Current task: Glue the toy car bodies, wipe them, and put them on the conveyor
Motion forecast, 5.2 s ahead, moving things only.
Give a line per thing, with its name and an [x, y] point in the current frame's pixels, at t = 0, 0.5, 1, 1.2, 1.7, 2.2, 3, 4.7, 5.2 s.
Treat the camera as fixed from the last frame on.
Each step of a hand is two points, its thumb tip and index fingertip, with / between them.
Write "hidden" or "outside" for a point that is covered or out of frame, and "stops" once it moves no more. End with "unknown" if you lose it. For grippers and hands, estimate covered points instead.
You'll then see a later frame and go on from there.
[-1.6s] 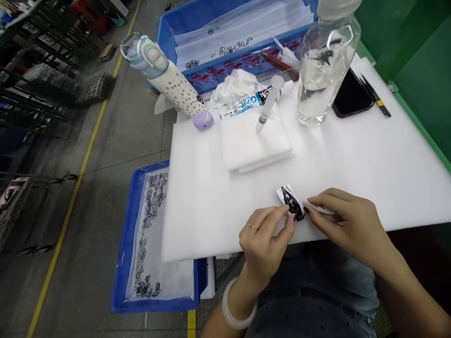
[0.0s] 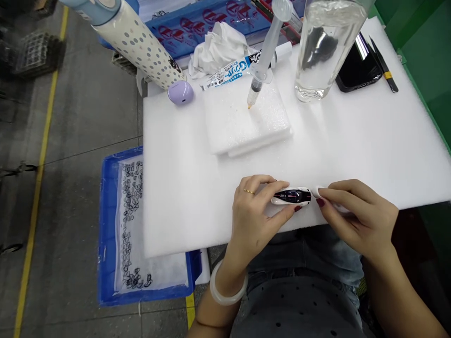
black and white toy car: [291, 195] [291, 197] [290, 196] [290, 196] [290, 196] [289, 195] [280, 195] outside outside
white wiping cloth: [319, 192] [310, 200] [310, 198] [307, 197] [306, 198] [374, 155] stops
left hand: [297, 201]/[289, 184] [291, 198]/[289, 186] [289, 199]/[289, 186] [287, 200]/[288, 186] [286, 200]/[288, 186] [290, 199]/[289, 184] [277, 199]/[284, 172] unknown
right hand: [324, 198]/[317, 195] [313, 203]/[309, 199] [312, 207]/[309, 202] [307, 202]/[302, 195] [307, 207]/[303, 201] [322, 198]/[326, 186] [315, 198]/[303, 173] outside outside

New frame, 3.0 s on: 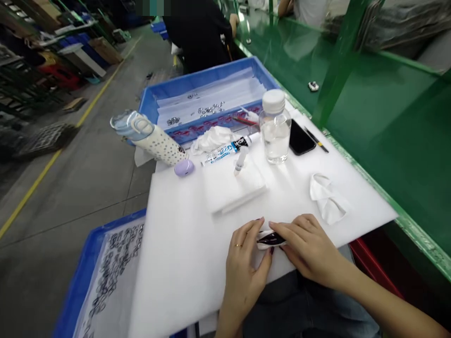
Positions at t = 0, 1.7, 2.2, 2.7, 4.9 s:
black and white toy car: [271, 239] [434, 208] [434, 208] [434, 208] hidden
black and white toy car: [314, 86] hidden [350, 104] [272, 244] [267, 239]
clear glue syringe: [241, 161] [241, 161] [241, 161] [241, 161] [295, 207]
right hand: [290, 238]/[275, 220] [328, 101]/[331, 98] [346, 113]/[349, 112] [284, 234]/[278, 240] [250, 169]/[279, 211]

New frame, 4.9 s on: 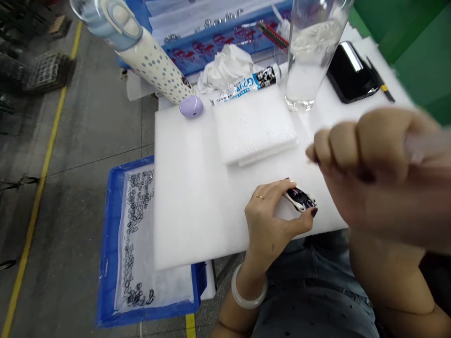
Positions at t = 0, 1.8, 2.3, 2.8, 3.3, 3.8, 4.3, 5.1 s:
black and white toy car: [300, 199] [292, 193] [292, 193] [292, 193] [292, 193] [292, 193] [292, 193] [288, 190]
white wiping cloth: hidden hidden hidden [440, 206] [344, 206] [297, 217] [313, 213] [309, 192]
clear glue syringe: [423, 148] [287, 81] stops
left hand: [307, 205]/[298, 187] [137, 197]/[148, 190] [189, 203]/[201, 206] [257, 217]/[255, 210] [284, 214]/[288, 205] [289, 218]/[288, 210] [292, 219]/[291, 210] [294, 202]/[296, 194]

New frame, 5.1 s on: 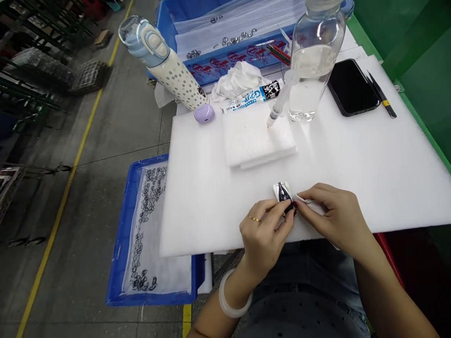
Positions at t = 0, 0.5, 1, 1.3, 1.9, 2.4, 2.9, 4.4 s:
black and white toy car: [284, 196] [285, 200] [291, 205] stops
white wiping cloth: [304, 200] [304, 198] [318, 201] [317, 202] [316, 201] [315, 202] [307, 207] [345, 167]
left hand: [288, 208]/[290, 200] [285, 211]/[283, 191] [300, 220]/[291, 187] [290, 210]/[290, 189] [290, 208]/[290, 189] [289, 208]/[291, 190] [289, 212]/[289, 199] unknown
right hand: [299, 200]/[294, 202] [294, 201]/[295, 201] [304, 195]/[300, 199] [303, 198]/[300, 204] [301, 201]/[308, 209] [301, 201]/[313, 210] [316, 216]/[307, 210] [299, 209]/[298, 203]

